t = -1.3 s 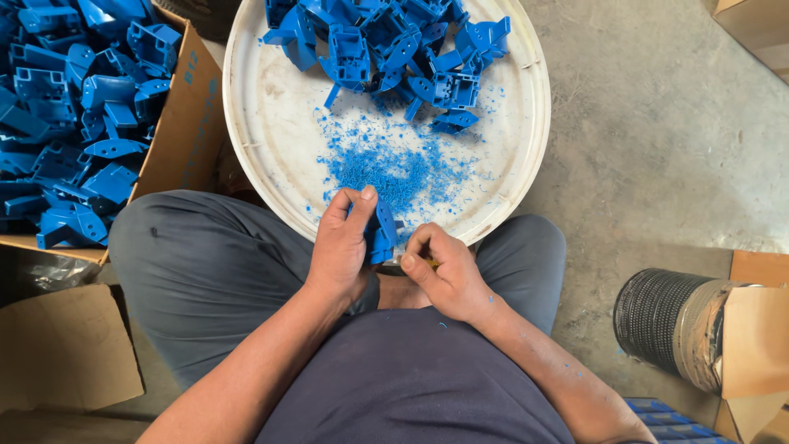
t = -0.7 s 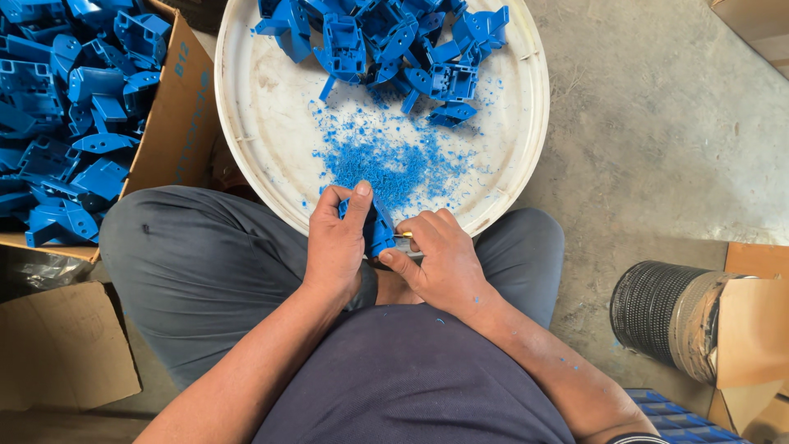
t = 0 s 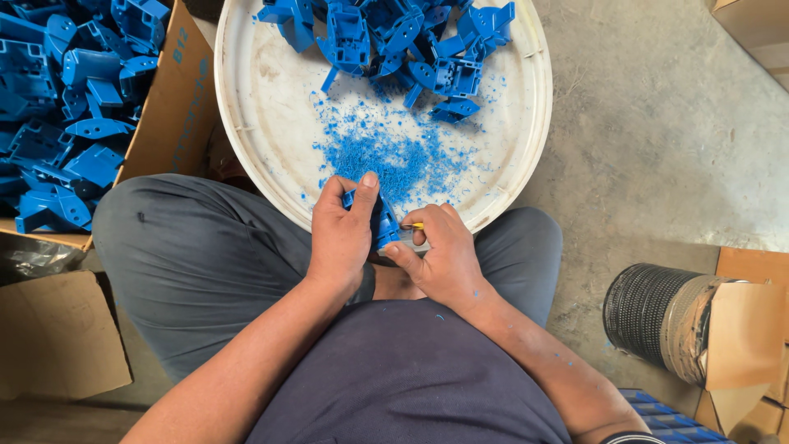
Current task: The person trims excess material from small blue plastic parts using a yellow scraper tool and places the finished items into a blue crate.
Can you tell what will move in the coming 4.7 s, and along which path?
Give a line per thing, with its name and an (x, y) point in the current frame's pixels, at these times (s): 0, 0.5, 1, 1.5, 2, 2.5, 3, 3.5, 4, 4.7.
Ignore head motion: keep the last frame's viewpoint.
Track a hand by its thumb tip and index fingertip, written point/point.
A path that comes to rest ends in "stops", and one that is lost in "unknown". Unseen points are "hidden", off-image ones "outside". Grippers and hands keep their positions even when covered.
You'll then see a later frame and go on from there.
small blue plastic part: (383, 223) (386, 227) (385, 231) (391, 229) (375, 214) (393, 138) (461, 149) (462, 151) (431, 189) (394, 147)
yellow scraper knife: (419, 226) (427, 230) (431, 234) (437, 235) (391, 229) (404, 169) (466, 209) (458, 213) (437, 253) (409, 227)
left hand: (372, 177)/(368, 199) (382, 184)/(372, 208) (385, 185)/(377, 207) (385, 183)/(379, 204) (451, 196)/(439, 194) (433, 268)/(428, 244) (423, 226)/(424, 182) (422, 249)/(431, 223) (422, 191)/(423, 169) (392, 118)/(386, 113)
right hand: (383, 251)/(406, 228) (378, 264)/(402, 231) (378, 271)/(411, 248) (381, 267)/(410, 240) (387, 237)/(394, 231) (400, 175)/(388, 172) (467, 165)/(460, 170) (467, 171)/(454, 174) (434, 207)/(420, 205) (409, 202)/(386, 193)

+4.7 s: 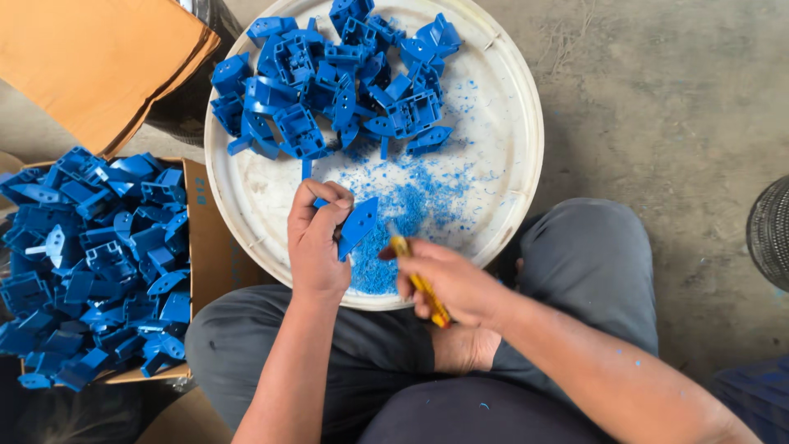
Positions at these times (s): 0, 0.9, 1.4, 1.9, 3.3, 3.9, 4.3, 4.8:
small blue plastic part: (355, 227) (379, 236) (367, 234) (371, 235) (365, 231) (366, 224) (370, 228) (370, 232)
yellow scraper knife: (417, 277) (410, 276) (396, 265) (397, 259) (390, 260) (399, 243) (392, 254) (390, 256)
left hand: (342, 205)/(333, 206) (367, 211)/(359, 215) (352, 211)/(345, 216) (354, 213)/(349, 218) (347, 208)/(341, 216) (354, 199)/(355, 206) (358, 209)/(353, 213) (356, 212)/(347, 217)
right hand: (404, 257)/(386, 256) (393, 273)/(378, 286) (389, 273)/(384, 267) (391, 266)/(384, 252) (392, 270)/(393, 265) (399, 248)/(401, 263) (395, 262)/(405, 265) (391, 267)/(386, 262)

